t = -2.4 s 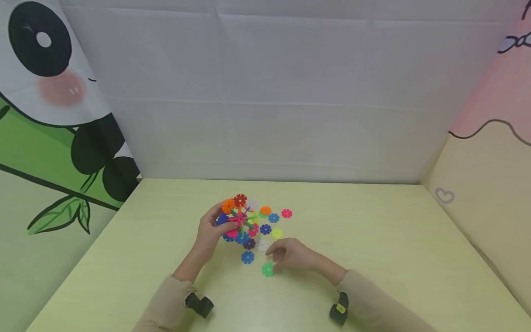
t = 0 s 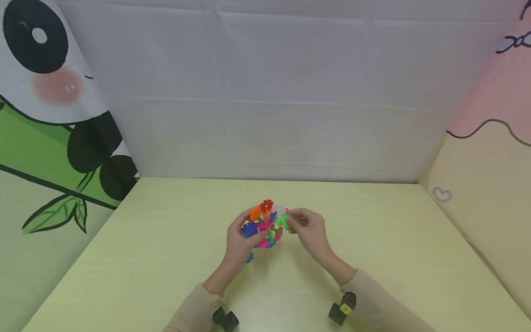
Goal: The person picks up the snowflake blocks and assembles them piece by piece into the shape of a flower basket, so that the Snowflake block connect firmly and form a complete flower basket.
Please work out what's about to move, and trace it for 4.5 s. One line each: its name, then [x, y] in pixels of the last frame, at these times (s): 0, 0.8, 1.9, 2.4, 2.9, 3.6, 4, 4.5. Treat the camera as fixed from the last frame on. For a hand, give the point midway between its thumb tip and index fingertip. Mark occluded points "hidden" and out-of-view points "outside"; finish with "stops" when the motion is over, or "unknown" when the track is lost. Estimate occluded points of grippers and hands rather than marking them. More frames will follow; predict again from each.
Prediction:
multicolored snowflake block basket: [265, 225] [271, 238] [242, 233] [246, 241] [256, 242] [267, 235] [270, 235] [272, 234]
green snowflake block: [284, 220] [283, 222] [251, 215] [258, 223] [267, 222] [275, 217] stops
pink snowflake block: [285, 212] [285, 212] [286, 211] [287, 216] [290, 220] [286, 225] stops
left hand: [256, 218] [262, 223] [229, 217] [235, 225] [244, 224] [253, 221] [257, 222] [260, 222]

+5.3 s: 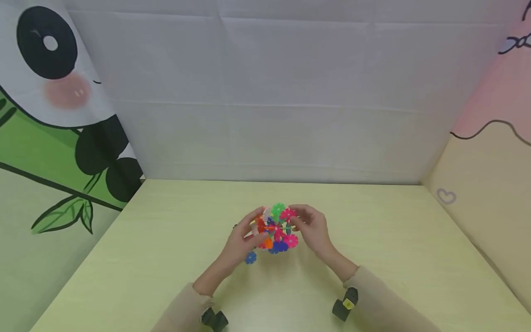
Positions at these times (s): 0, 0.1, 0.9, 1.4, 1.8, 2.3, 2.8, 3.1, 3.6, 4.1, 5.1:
multicolored snowflake block basket: [277, 230] [282, 237] [270, 240] [252, 236] [255, 235] [267, 236] [274, 238] [277, 238] [274, 239] [274, 239] [278, 237]
green snowflake block: [278, 211] [275, 220] [255, 229] [237, 225] [239, 224] [251, 225] [259, 226] [262, 223] [258, 226] [258, 225] [265, 222]
pink snowflake block: [288, 215] [284, 218] [264, 222] [246, 217] [249, 218] [261, 219] [269, 220] [273, 219] [270, 219] [271, 219] [276, 218]
yellow snowflake block: [278, 235] [278, 235] [278, 235] [278, 235] [281, 230] [288, 218] [284, 220] [286, 220] [284, 219] [282, 219] [289, 222]
left hand: [259, 220] [257, 220] [252, 229] [233, 224] [236, 224] [249, 224] [256, 225] [261, 223] [265, 226] [264, 224] [265, 229]
right hand: [281, 214] [279, 215] [263, 215] [271, 228] [274, 231] [282, 215] [277, 219] [276, 218] [275, 218] [275, 219] [279, 232]

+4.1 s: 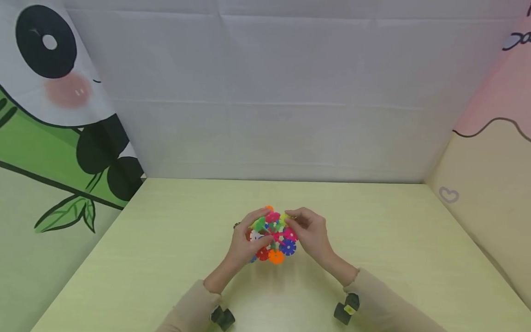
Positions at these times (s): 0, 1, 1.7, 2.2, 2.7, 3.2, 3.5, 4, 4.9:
multicolored snowflake block basket: [275, 238] [279, 236] [290, 230] [307, 222] [324, 220] [339, 223] [343, 224] [343, 224] [341, 228]
green snowflake block: [260, 224] [267, 220] [279, 216] [296, 211] [313, 209] [326, 212] [331, 213] stops
pink snowflake block: [272, 218] [278, 217] [289, 210] [306, 205] [320, 204] [333, 208] [337, 208] stops
yellow snowflake block: [284, 219] [290, 221] [303, 215] [318, 209] [333, 206] [345, 210] [349, 211] stops
left hand: [266, 223] [266, 228] [276, 227] [293, 222] [309, 218] [324, 220] [329, 221] [327, 220] [262, 236]
right hand: [277, 218] [281, 231] [296, 224] [314, 215] [330, 213] [342, 216] [345, 218] [346, 218] [329, 215]

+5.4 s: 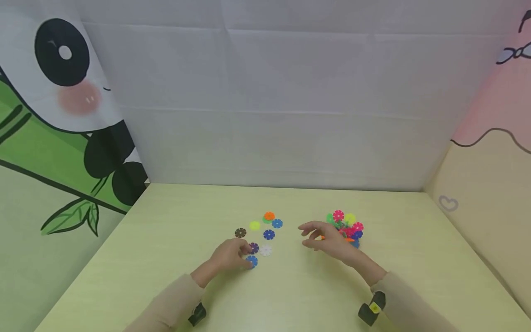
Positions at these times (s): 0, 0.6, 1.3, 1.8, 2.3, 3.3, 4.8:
light blue snowflake block: [251, 262] [253, 263] [251, 263] [257, 245] [265, 238] [266, 244] [265, 252]
white snowflake block: [266, 250] [266, 250] [270, 249] [277, 235] [274, 232] [271, 237] [270, 241]
dark blue snowflake block: [269, 234] [269, 234] [269, 234] [269, 234] [269, 234] [269, 234] [279, 228]
left hand: [245, 260] [246, 263] [244, 263] [250, 246] [257, 235] [258, 238] [258, 247]
right hand: [293, 235] [259, 246] [264, 251] [267, 236] [268, 231] [266, 236] [271, 226]

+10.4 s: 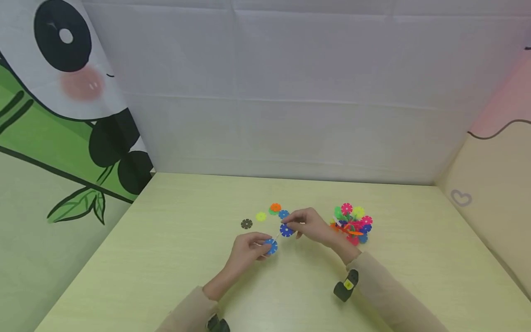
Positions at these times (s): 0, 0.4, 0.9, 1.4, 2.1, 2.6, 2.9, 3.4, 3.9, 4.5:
white snowflake block: [279, 238] [280, 239] [278, 237] [272, 239] [271, 239] [270, 237] [273, 238] [273, 238] [270, 239] [266, 238]
dark blue snowflake block: [286, 230] [286, 230] [285, 230] [276, 230] [276, 229] [274, 227] [277, 228] [278, 229] [275, 230] [272, 228]
light blue snowflake block: [284, 214] [284, 214] [284, 214] [284, 214] [285, 216] [289, 221] [288, 224] [288, 226] [284, 228] [281, 226]
left hand: [264, 242] [265, 242] [265, 241] [260, 245] [260, 245] [258, 243] [262, 244] [261, 244] [262, 238] [260, 225]
right hand: [278, 224] [277, 224] [275, 225] [285, 204] [278, 216] [284, 218] [283, 223] [282, 224] [279, 226] [274, 224]

